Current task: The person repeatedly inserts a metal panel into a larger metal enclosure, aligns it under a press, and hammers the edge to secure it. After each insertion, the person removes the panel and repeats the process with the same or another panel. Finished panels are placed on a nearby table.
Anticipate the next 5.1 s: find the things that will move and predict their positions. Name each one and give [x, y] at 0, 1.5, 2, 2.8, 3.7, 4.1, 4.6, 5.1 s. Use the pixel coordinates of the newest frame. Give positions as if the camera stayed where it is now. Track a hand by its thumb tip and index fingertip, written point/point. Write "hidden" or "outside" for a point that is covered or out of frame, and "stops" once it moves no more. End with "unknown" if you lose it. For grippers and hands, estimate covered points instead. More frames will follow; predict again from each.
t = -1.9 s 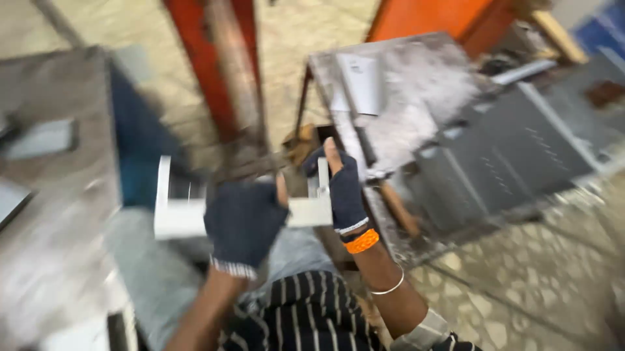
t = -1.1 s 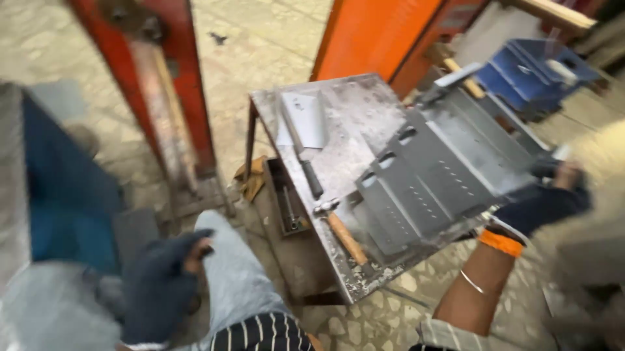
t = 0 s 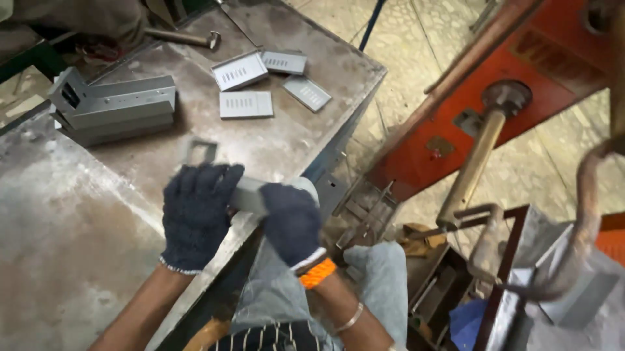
grey sheet-metal enclosure: [234, 185] [364, 159] [523, 197] outside outside outside outside [618, 290]
small louvered metal panel: [239, 70] [283, 114] [304, 201] [389, 257] [450, 274] [487, 249] [492, 225] [489, 222]
small louvered metal panel: [245, 104] [281, 159] [293, 168] stops
left hand: [238, 207]/[241, 177] [279, 128]/[276, 126] [306, 188]/[319, 200] [367, 233]/[403, 251] [439, 268]/[432, 248] [450, 307]/[449, 211] [467, 285]/[452, 196] [465, 283]/[456, 195]
right hand: [268, 212]/[261, 192] [357, 220]/[383, 221] [419, 262]/[443, 252] outside/[520, 320] [477, 341]/[483, 319] [515, 305]/[519, 282] [517, 279]/[512, 260] [514, 275]/[512, 257]

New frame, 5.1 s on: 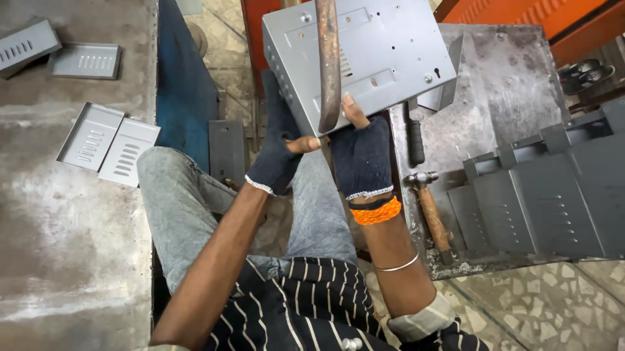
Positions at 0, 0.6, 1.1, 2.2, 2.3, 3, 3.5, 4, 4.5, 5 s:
grey sheet-metal enclosure: [356, 60] [372, 97] [357, 92] [381, 80] [370, 75] [352, 71] [324, 70] [325, 58] [330, 155] [379, 120]
small louvered metal panel: [283, 76] [297, 120] [323, 164] [361, 164] [359, 161] [348, 156] [312, 158] [301, 142] [300, 133] [307, 130]
left hand: [320, 145]/[273, 68] [296, 182]/[282, 107] [266, 124]/[277, 91] [309, 141]/[319, 119] [332, 155]/[320, 112] [300, 151]/[286, 111] [267, 143]/[256, 110] [263, 129]/[256, 101] [305, 118]/[280, 85] [320, 146]/[301, 76]
right hand: [351, 105]/[345, 90] [360, 144]/[371, 118] [390, 125]/[385, 98] [407, 116]/[397, 97] [412, 95]/[395, 78] [392, 85]/[373, 79] [370, 88]/[356, 75] [379, 88]/[361, 71] [363, 122]/[369, 109] [353, 108]/[364, 122]

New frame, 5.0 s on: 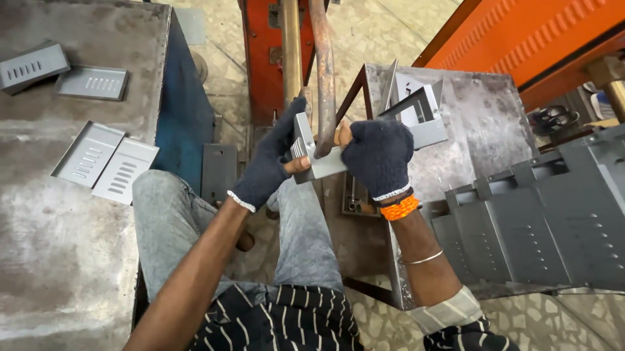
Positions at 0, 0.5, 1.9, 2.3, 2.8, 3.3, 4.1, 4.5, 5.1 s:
grey sheet-metal enclosure: [366, 141] [362, 142] [359, 106] [351, 88] [357, 98] [315, 163] [347, 154] [367, 142] [368, 153]
small louvered metal panel: [301, 148] [298, 147] [356, 174] [352, 164] [318, 161] [285, 158] [299, 147] [299, 151] [302, 156]
left hand: [312, 163]/[297, 101] [311, 155]/[299, 113] [307, 173]/[304, 142] [304, 164]/[303, 142] [320, 190]/[304, 154] [275, 143]/[249, 116] [305, 143]/[292, 115] [309, 166]/[296, 105] [312, 172]/[301, 112]
right hand: [342, 130]/[353, 143] [349, 119]/[359, 138] [391, 74]/[377, 69] [386, 65]/[375, 57] [391, 79]/[381, 69] [366, 154]/[385, 139] [342, 121]/[350, 136] [340, 132]/[355, 151] [340, 138]/[353, 157]

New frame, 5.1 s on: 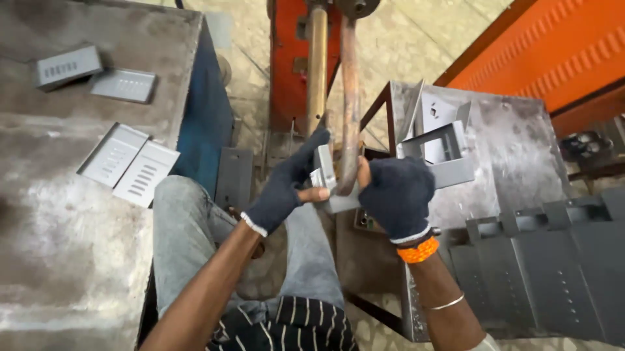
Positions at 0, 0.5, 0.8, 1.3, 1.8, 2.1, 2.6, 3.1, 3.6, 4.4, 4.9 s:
grey sheet-metal enclosure: [391, 174] [381, 156] [387, 159] [385, 188] [367, 232] [367, 214] [358, 205] [365, 217] [376, 197] [295, 215] [285, 213]
small louvered metal panel: [321, 171] [313, 165] [318, 168] [316, 194] [369, 227] [370, 201] [361, 190] [367, 202] [380, 185] hidden hidden
wooden-handled ball-peen hammer: [441, 275] [441, 275] [441, 275] [441, 275] [441, 275] [461, 276] [499, 323] [470, 308] [361, 294] [391, 275] [410, 235]
left hand: [331, 189]/[323, 125] [280, 131]/[316, 119] [294, 145]/[325, 131] [282, 166]/[318, 151] [305, 218]/[313, 235] [311, 206]/[317, 218] [303, 208]/[315, 209] [306, 208]/[319, 210] [319, 202]/[323, 204] [328, 191]/[318, 207] [319, 187]/[307, 202]
right hand: [362, 156]/[374, 176] [359, 157]/[368, 160] [361, 163]/[369, 169] [360, 179]/[365, 189] [424, 236]/[421, 230] [426, 245]/[434, 246] [428, 253]/[436, 245] [450, 288]/[446, 269] [338, 276]/[350, 274] [387, 272]/[381, 278] [410, 234]/[424, 233]

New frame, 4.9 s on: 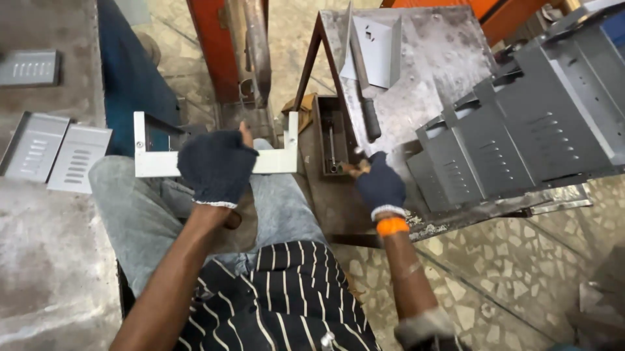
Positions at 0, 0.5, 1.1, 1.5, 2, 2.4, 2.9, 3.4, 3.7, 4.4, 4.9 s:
grey sheet-metal enclosure: [217, 154] [181, 92] [170, 45] [170, 40] [187, 40] [193, 32] [192, 59] [429, 158] outside [568, 82] [568, 82]
wooden-handled ball-peen hammer: [366, 174] [390, 188] stops
long flat file with black handle: [363, 83] [363, 83] [363, 83] [363, 83] [363, 83] [363, 83] [363, 83] [363, 83] [363, 83] [373, 80] [347, 69]
left hand: [246, 121]/[240, 141] [227, 78]/[211, 95] [224, 60]/[215, 67] [224, 60]/[213, 61] [236, 45]/[224, 50] [242, 50]/[225, 55] [237, 70]/[224, 73] [425, 203]/[430, 185] [411, 173]/[464, 134] [340, 168]/[329, 165] [215, 41]/[217, 26]
right hand: [359, 165]/[372, 161] [286, 119]/[296, 84] [257, 97]/[273, 45] [264, 97]/[279, 58] [290, 57]/[278, 38] [316, 68]/[287, 63] [312, 75]/[282, 76] [552, 112]/[562, 107] outside [376, 110]/[383, 104] [337, 126]/[335, 117]

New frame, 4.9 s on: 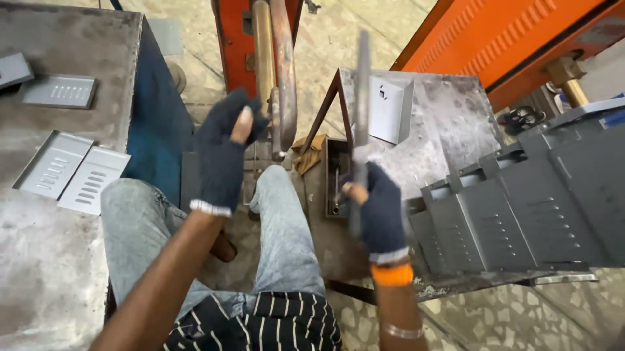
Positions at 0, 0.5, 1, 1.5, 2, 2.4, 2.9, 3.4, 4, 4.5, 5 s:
long flat file with black handle: [361, 137] [282, 184] [291, 205] [288, 191] [284, 191] [289, 213] [288, 215] [287, 197] [281, 204] [286, 181] [330, 164]
left hand: [242, 112]/[245, 95] [266, 94]/[283, 95] [283, 113]/[298, 116] [280, 100]/[287, 105] [275, 95]/[274, 119] [282, 116]/[287, 126] [273, 124]/[293, 125] [250, 141]/[260, 126] [271, 103]/[289, 97] [271, 73]/[289, 71] [263, 71]/[281, 67]
right hand: [348, 185]/[347, 176] [281, 246]/[280, 228] [295, 245]/[282, 257] [299, 228]/[286, 235] [287, 222]/[273, 232] [291, 254]/[279, 264] [295, 257]/[282, 268] [360, 288]/[340, 253] [283, 248]/[270, 240] [298, 211]/[272, 218] [320, 202]/[313, 209]

